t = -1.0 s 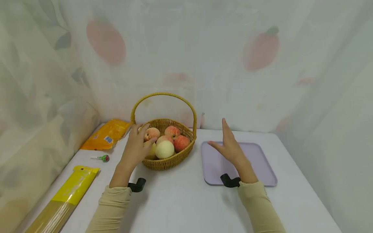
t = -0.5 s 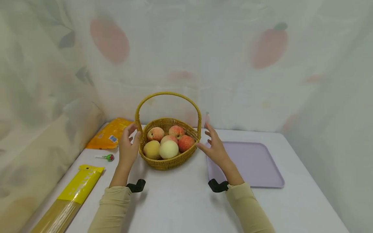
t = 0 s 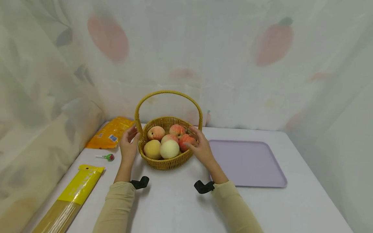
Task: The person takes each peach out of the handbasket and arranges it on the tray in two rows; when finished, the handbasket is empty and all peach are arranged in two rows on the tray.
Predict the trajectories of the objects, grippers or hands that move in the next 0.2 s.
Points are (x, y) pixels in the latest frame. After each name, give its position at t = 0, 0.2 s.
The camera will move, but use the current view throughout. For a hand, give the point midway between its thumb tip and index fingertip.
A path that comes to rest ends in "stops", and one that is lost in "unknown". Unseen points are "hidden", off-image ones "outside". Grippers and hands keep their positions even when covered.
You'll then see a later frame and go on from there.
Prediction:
right hand: (183, 135) (175, 137)

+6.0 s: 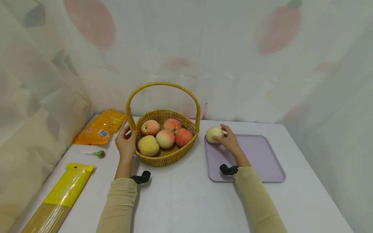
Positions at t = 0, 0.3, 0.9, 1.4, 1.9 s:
right hand: (214, 131) (215, 130) (213, 125) (186, 129) (166, 129)

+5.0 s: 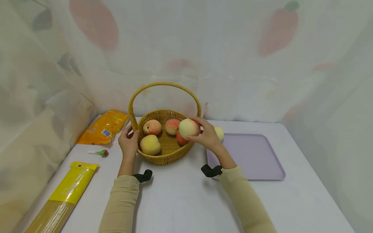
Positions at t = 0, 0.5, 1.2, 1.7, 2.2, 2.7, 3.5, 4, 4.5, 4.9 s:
cream peach with pink blush: (189, 129) (218, 126) (238, 128) (243, 133) stops
right hand: (184, 128) (215, 125) (235, 127) (240, 130) (241, 131) (241, 132) (244, 130) (239, 120) (215, 120) (188, 127)

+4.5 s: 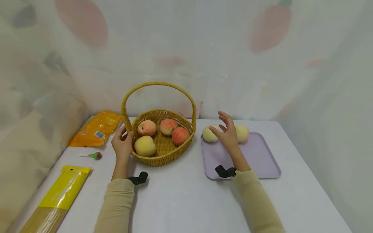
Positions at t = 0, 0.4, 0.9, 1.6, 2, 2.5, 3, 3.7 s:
yellow peach with red tip: (145, 146) (145, 146) (145, 146) (144, 146) (144, 146) (144, 146) (144, 142) (155, 135)
right hand: (211, 120) (184, 127) (147, 135) (134, 148) (132, 148) (134, 148) (135, 144) (147, 135)

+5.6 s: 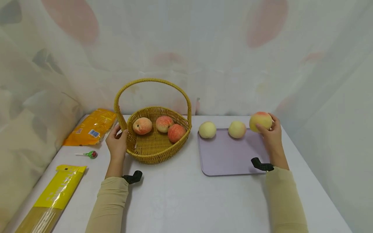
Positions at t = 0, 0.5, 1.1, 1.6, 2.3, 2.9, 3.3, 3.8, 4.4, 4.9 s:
yellow peach with red tip: (261, 122) (261, 125) (256, 126) (256, 128) (257, 130) (257, 132) stops
right hand: (259, 119) (260, 121) (254, 122) (254, 126) (255, 127) (256, 128) (261, 122) (239, 117) (191, 124) (167, 127)

